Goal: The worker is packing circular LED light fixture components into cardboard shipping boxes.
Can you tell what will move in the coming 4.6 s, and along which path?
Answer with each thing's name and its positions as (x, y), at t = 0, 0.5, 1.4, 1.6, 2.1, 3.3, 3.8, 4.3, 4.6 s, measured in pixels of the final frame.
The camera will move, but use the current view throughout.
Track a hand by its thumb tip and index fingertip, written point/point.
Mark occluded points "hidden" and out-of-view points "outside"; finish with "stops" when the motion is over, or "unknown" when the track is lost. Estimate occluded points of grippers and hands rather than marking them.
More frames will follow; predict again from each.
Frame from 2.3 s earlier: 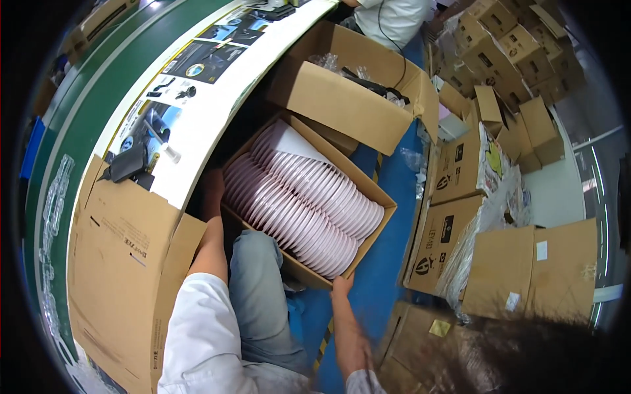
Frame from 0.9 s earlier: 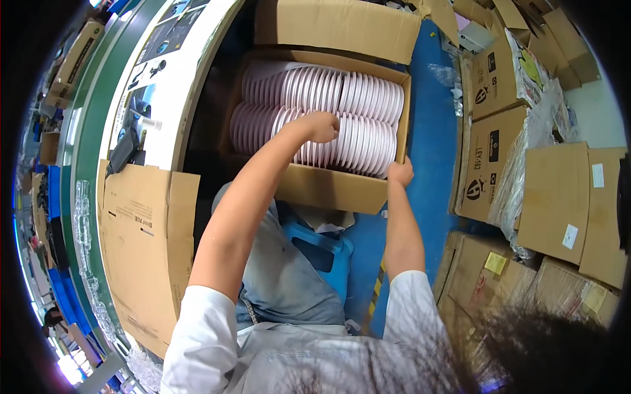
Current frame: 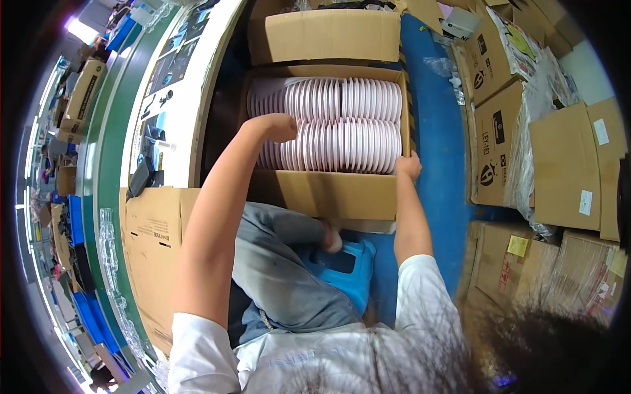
white plastic light ring: hidden hidden hidden hidden hidden (335, 121) (319, 133) (305, 146) (295, 111)
white plastic light ring: hidden hidden hidden hidden hidden (338, 118) (347, 122) (349, 111) (354, 113)
left hand: (291, 135)/(290, 137) (273, 150)/(268, 140) (320, 167)/(317, 157) (318, 168)/(316, 158) (323, 169)/(319, 161) (349, 138)/(350, 136) (314, 133)/(323, 132) (294, 138)/(296, 140) (296, 127)/(294, 123)
right hand: (407, 157)/(408, 150) (405, 157)/(406, 151) (402, 149)/(402, 148) (398, 150)/(400, 147) (407, 143)/(407, 146) (338, 117)/(341, 122) (360, 103)/(350, 112) (363, 96)/(352, 106) (361, 97)/(355, 107)

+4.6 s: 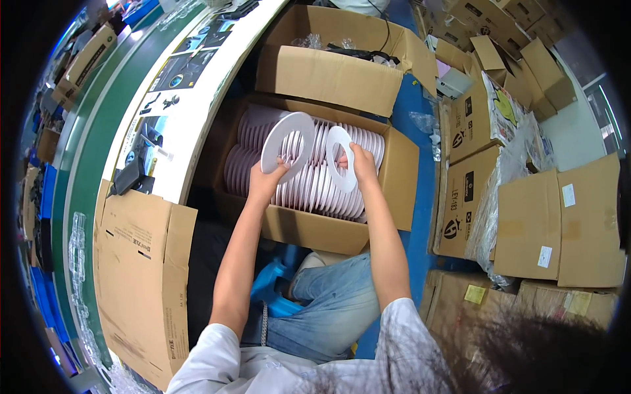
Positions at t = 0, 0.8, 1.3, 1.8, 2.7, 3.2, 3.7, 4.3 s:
white plastic light ring: (288, 147) (307, 140) (307, 147) (311, 155) (294, 165) (300, 165) (304, 162) (333, 151)
white plastic light ring: (341, 159) (361, 130) (367, 130) (329, 177) (296, 160) (304, 163) (308, 161) (335, 149)
left hand: (286, 163)/(284, 158) (304, 157)/(301, 155) (301, 161)/(297, 161) (303, 164)/(302, 156) (257, 154)/(283, 153) (257, 155)/(293, 155) (287, 166)/(302, 160) (198, 130)/(199, 117)
right hand: (351, 145)/(342, 153) (349, 150)/(354, 149) (344, 151)/(347, 150) (326, 165)/(327, 170) (321, 158)/(316, 147) (314, 161)/(334, 137) (317, 154)/(327, 142) (335, 155)/(344, 144)

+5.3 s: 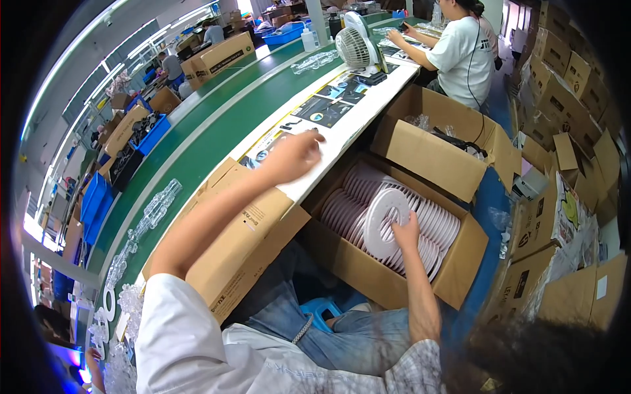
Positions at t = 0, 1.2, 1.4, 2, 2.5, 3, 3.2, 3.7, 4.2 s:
white plastic light ring: (385, 224) (271, 114) (243, 129) (263, 144) stops
white plastic light ring: (387, 222) (271, 112) (243, 127) (261, 142) stops
white plastic light ring: hidden hidden hidden hidden hidden hidden hidden (427, 264) (393, 231)
white plastic light ring: hidden hidden hidden hidden hidden hidden hidden (430, 264) (406, 232)
left hand: (322, 156)/(323, 143) (253, 104)/(246, 94) (225, 126)/(219, 120) (256, 103)/(249, 97) (408, 245)/(406, 244) (387, 258)/(387, 257) (387, 258)/(387, 257) (405, 257)/(404, 251) (390, 238)/(392, 239)
right hand: (397, 225)/(407, 213) (400, 215)/(394, 214) (392, 220)/(387, 220) (414, 223)/(413, 228) (435, 261)/(437, 258) (436, 263)/(435, 264) (433, 261)/(434, 260) (435, 235)/(438, 241) (417, 219)/(414, 220)

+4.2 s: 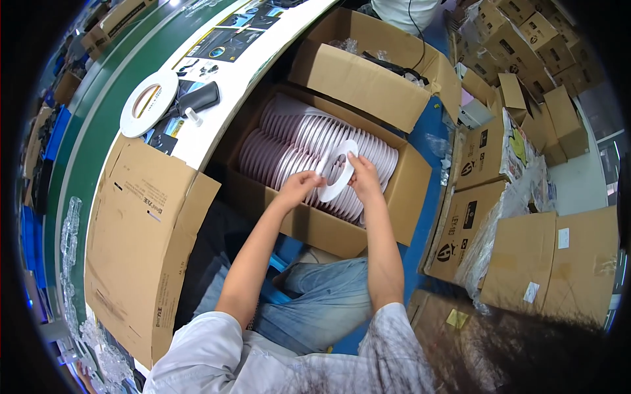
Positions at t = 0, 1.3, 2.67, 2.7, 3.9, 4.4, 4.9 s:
white plastic light ring: (321, 170) (298, 158) (305, 155) (306, 152) (332, 140) (319, 136) (303, 145)
white plastic light ring: (337, 170) (370, 139) (331, 157) (340, 151) (355, 154) (345, 166) (337, 142)
left hand: (319, 180)/(321, 179) (301, 173)/(294, 167) (300, 167)/(295, 161) (301, 166)/(296, 159) (318, 152)/(317, 144) (310, 145)/(303, 138) (273, 134)/(294, 142)
right hand: (348, 154)/(345, 155) (369, 157)/(372, 140) (378, 152)/(380, 154) (373, 153)/(375, 154) (344, 167)/(346, 170) (333, 169)/(336, 171) (344, 153)/(345, 145)

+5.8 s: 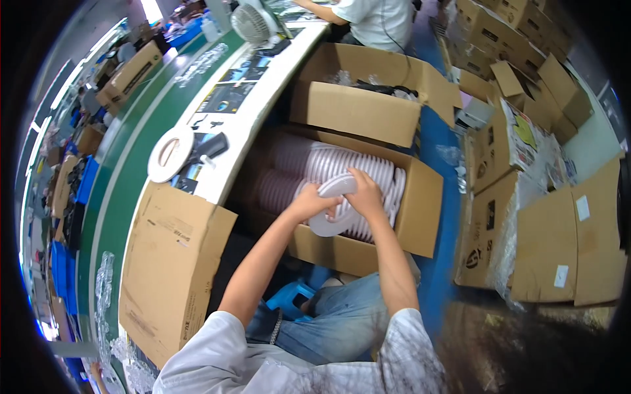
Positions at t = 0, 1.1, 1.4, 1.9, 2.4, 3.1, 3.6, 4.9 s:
white plastic light ring: (333, 207) (175, 148) (175, 154) (171, 155) (172, 150) (176, 149) (172, 151) (172, 151)
white plastic light ring: (337, 200) (175, 145) (173, 152) (170, 153) (170, 149) (174, 147) (171, 148) (170, 149)
left hand: (342, 200)/(337, 195) (164, 150)/(156, 151) (167, 157)/(159, 158) (169, 140)/(155, 129) (263, 135)/(258, 130) (175, 176)/(178, 146) (178, 166)/(171, 155) (348, 209)/(342, 199)
right hand: (348, 190)/(351, 168) (344, 211)/(346, 201) (345, 212)/(348, 204) (374, 199)/(381, 199) (371, 212)/(376, 215) (379, 193)/(390, 195) (382, 184)/(384, 188) (351, 181)/(347, 183)

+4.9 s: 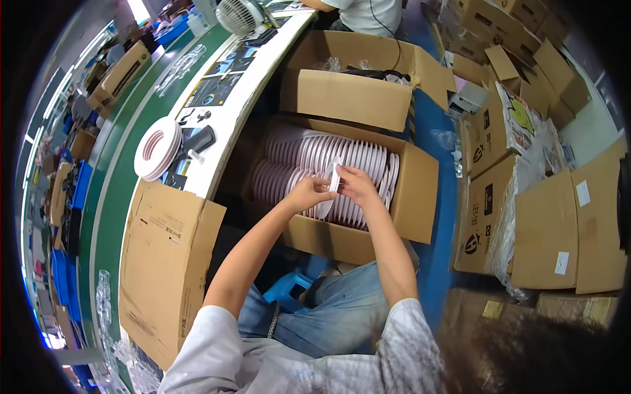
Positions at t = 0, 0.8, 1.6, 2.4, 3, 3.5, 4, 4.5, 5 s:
white plastic light ring: (328, 192) (287, 188) (296, 188) (288, 189) (303, 179) (303, 163) (309, 128) (292, 153) (299, 179)
white plastic light ring: (334, 185) (336, 171) (357, 142) (355, 143) (366, 143) (338, 154) (330, 183) (346, 161) (328, 164)
left hand: (336, 196)/(331, 186) (273, 173)/(284, 176) (281, 171)/(292, 179) (288, 178)/(288, 179) (304, 180)/(299, 175) (299, 174)/(296, 169) (311, 159)/(307, 152) (302, 164)/(296, 160) (305, 176)/(299, 175)
right hand: (338, 167)/(335, 169) (350, 160)/(343, 159) (356, 160)/(353, 155) (354, 156)/(355, 149) (349, 167)/(353, 166) (338, 178)/(343, 175) (329, 187)/(332, 187) (345, 168)/(347, 169) (351, 172)/(356, 172)

